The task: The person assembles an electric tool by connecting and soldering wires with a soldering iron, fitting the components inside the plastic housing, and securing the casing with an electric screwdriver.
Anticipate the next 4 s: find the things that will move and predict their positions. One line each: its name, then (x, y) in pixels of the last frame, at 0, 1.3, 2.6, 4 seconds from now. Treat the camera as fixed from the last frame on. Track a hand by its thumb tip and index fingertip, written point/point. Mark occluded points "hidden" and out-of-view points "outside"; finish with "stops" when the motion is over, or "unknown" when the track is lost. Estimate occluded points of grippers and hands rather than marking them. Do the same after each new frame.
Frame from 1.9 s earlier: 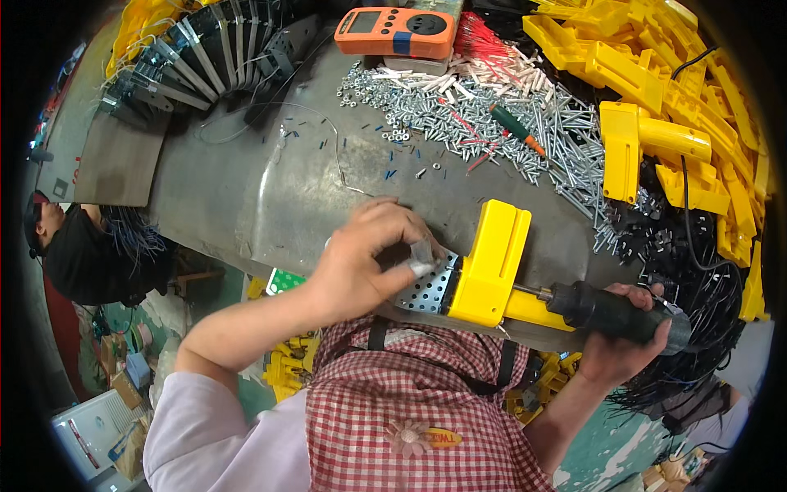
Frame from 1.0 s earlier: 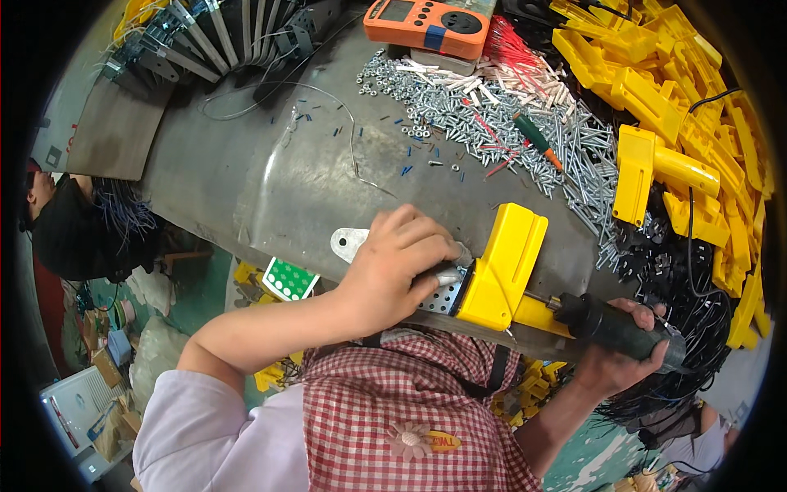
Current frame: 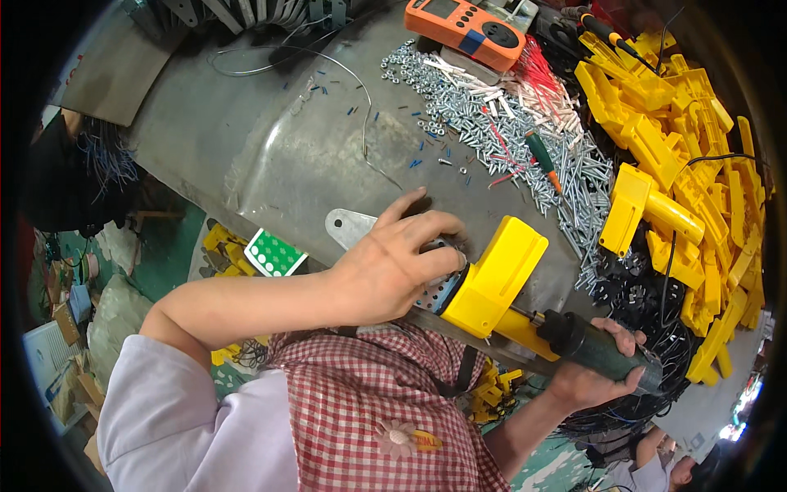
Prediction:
yellow tool housing with metal heating plate: (473, 290) (480, 286) (472, 281) (456, 268)
dark electric screwdriver: (596, 351) (590, 385) (574, 373) (570, 367)
left hand: (425, 270)/(451, 265) (451, 292)/(467, 237) (425, 259)/(427, 246) (405, 284)/(413, 276)
right hand: (640, 370)/(641, 338) (632, 409)/(639, 370) (620, 397)/(625, 360) (612, 385)/(615, 360)

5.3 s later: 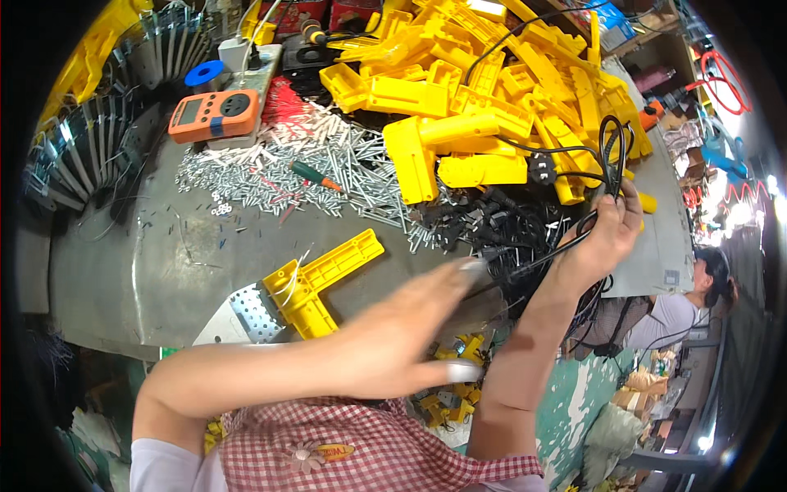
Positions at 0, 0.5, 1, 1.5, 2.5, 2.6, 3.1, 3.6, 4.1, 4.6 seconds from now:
yellow tool housing with metal heating plate: (288, 301) (301, 323) (264, 318) stops
black power cord: (585, 221) (449, 285) (434, 277) (426, 276) (413, 277) (409, 277) (404, 275) (420, 272) (420, 268) (425, 278)
white insulating sleeve: hidden hidden (269, 156) (271, 229) (260, 258) (261, 260) (280, 278) (291, 255) (301, 236) (326, 268)
left hand: (461, 370)/(473, 266) (329, 311)/(338, 264) (260, 196)/(270, 174) (272, 238)/(270, 225) (268, 271)/(260, 257) (267, 273)/(261, 258) (271, 287)/(269, 276) (273, 259)/(267, 248) (255, 181)/(266, 161) (294, 262)/(296, 249)
right hand: (602, 194)/(618, 179) (349, 296)/(339, 257) (329, 251)/(323, 244) (322, 250)/(324, 239) (307, 274)/(308, 262) (303, 273)/(303, 264) (299, 281)/(301, 273) (320, 261)/(320, 242) (323, 229)/(319, 227) (319, 238)/(316, 231)

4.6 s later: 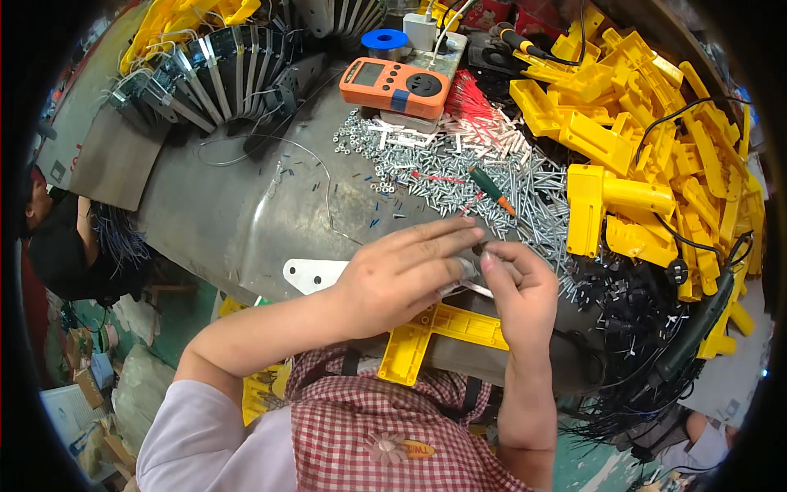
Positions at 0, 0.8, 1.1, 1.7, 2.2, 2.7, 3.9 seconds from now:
white insulating sleeve: (477, 289) (446, 313) (454, 298) (443, 279) (500, 215) (522, 249) hidden
white insulating sleeve: (465, 261) (434, 275) (440, 272) (430, 273) (500, 212) (519, 253) hidden
thin red wire with indicator light: hidden hidden hidden hidden hidden (446, 240) (446, 281)
left hand: (453, 275)/(462, 264) (433, 278)/(436, 261) (440, 290)/(442, 270) (412, 278)/(422, 260) (423, 175)/(425, 160) (443, 245)/(441, 226) (431, 289)/(433, 272)
right hand: (482, 257)/(480, 248) (465, 293)/(467, 286) (475, 293)/(486, 261) (457, 290)/(461, 255) (498, 220)/(486, 226) (474, 243)/(473, 241) (466, 282)/(470, 276)

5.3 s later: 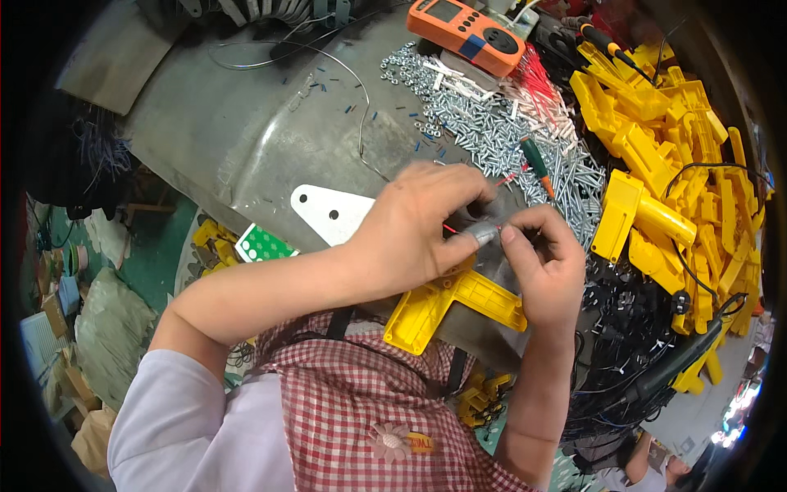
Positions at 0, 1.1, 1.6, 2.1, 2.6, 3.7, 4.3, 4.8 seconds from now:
thin red wire with indicator light: (451, 229) (451, 191) (457, 237) (447, 181) (463, 204) (476, 185) stops
left hand: (475, 229)/(481, 202) (473, 232)/(489, 168) (472, 230)/(507, 182) (467, 223)/(477, 164) (430, 252)/(460, 224) (453, 277)/(468, 267) (457, 253)/(471, 239) (452, 257)/(469, 243)
right hand: (502, 230)/(504, 227) (500, 239)/(500, 224) (500, 225)/(488, 235) (490, 232)/(493, 220) (521, 215)/(534, 198) (497, 269)/(509, 267) (528, 210)/(526, 201) (485, 260)/(487, 252)

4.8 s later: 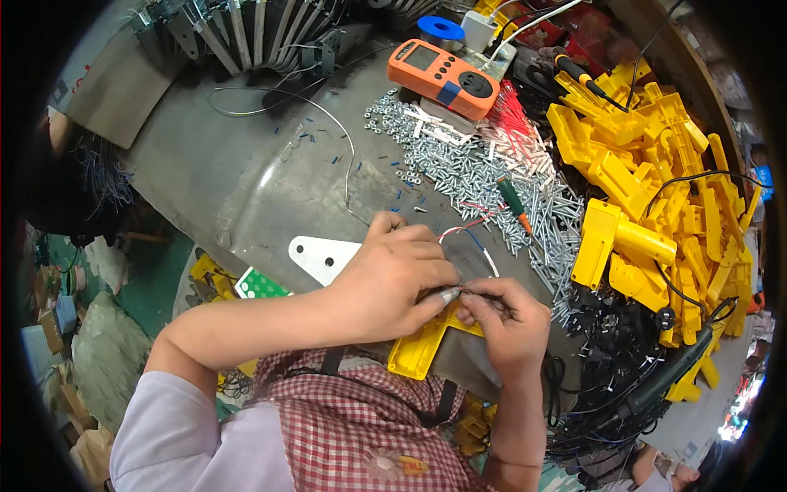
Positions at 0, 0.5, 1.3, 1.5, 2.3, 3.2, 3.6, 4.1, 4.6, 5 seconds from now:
black power cord: (553, 364) (551, 363) (542, 367) (543, 366) (543, 364) (547, 367) (542, 357) (535, 345) (528, 333) (528, 333)
silver solder wire: (320, 107) (320, 107) (320, 107) (320, 107) (320, 107) (320, 107) (320, 107) (320, 107) (302, 125) (335, 126)
black and yellow soldering iron: (573, 70) (573, 70) (573, 70) (573, 70) (573, 70) (573, 70) (573, 70) (573, 70) (573, 70) (620, 119)
left hand: (434, 297)/(449, 283) (431, 298)/(445, 284) (434, 296)/(446, 280) (433, 295)/(443, 280) (438, 281)/(446, 252) (438, 285)/(464, 240) (444, 308)/(473, 286) (440, 295)/(473, 257) (410, 219)/(426, 199) (427, 211)/(449, 194)
right hand: (465, 298)/(467, 290) (467, 294)/(467, 285) (464, 293)/(470, 285) (480, 283)/(484, 275) (464, 290)/(468, 283) (458, 297)/(462, 282) (461, 295)/(457, 286) (471, 292)/(474, 290) (562, 81)/(570, 74) (639, 112)/(636, 116)

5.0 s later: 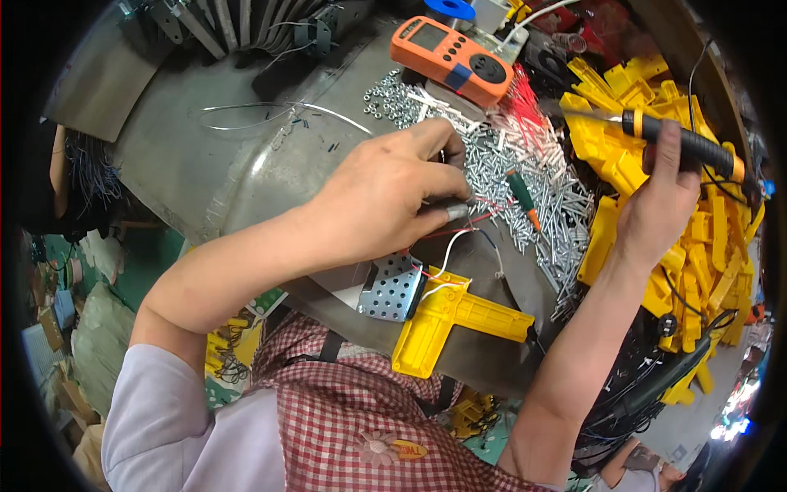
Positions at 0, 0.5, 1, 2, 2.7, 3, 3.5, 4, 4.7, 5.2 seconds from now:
yellow tool housing with metal heating plate: (430, 301) (430, 301) (430, 301) (430, 301) (430, 301) (430, 301) (427, 305) (392, 327) stops
black power cord: (536, 342) (536, 342) (536, 342) (536, 342) (536, 342) (536, 342) (536, 342) (550, 385) (528, 364) (518, 335)
white insulating sleeve: (499, 261) (499, 261) (499, 261) (499, 261) (499, 261) (499, 261) (499, 261) (494, 270) (488, 281) (484, 283)
white insulating sleeve: (489, 278) (489, 278) (489, 278) hidden hidden hidden hidden hidden (466, 308) (467, 322)
silver solder wire: (334, 113) (345, 114) (342, 115) (344, 133) (340, 134) (305, 107) (305, 93) stops
black and yellow soldering iron: (646, 127) (584, 157) (574, 150) (560, 172) (561, 170) (650, 147) (597, 79) stops
left hand: (435, 208)/(460, 193) (435, 212)/(464, 193) (441, 216)/(463, 197) (434, 266)/(455, 247) (428, 266)/(448, 245) (346, 207)/(354, 175) (364, 314)/(390, 240) (495, 305)/(506, 284) (432, 276)/(441, 262) (434, 276)/(439, 258)
right hand: (666, 122)/(659, 124) (615, 127)/(595, 125) (602, 120)/(584, 122) (582, 130)/(562, 132) (591, 131)/(569, 131) (666, 146)/(655, 144) (587, 100)/(599, 94) (510, 312)/(513, 299) (481, 288)/(484, 270) (483, 291)/(490, 284)

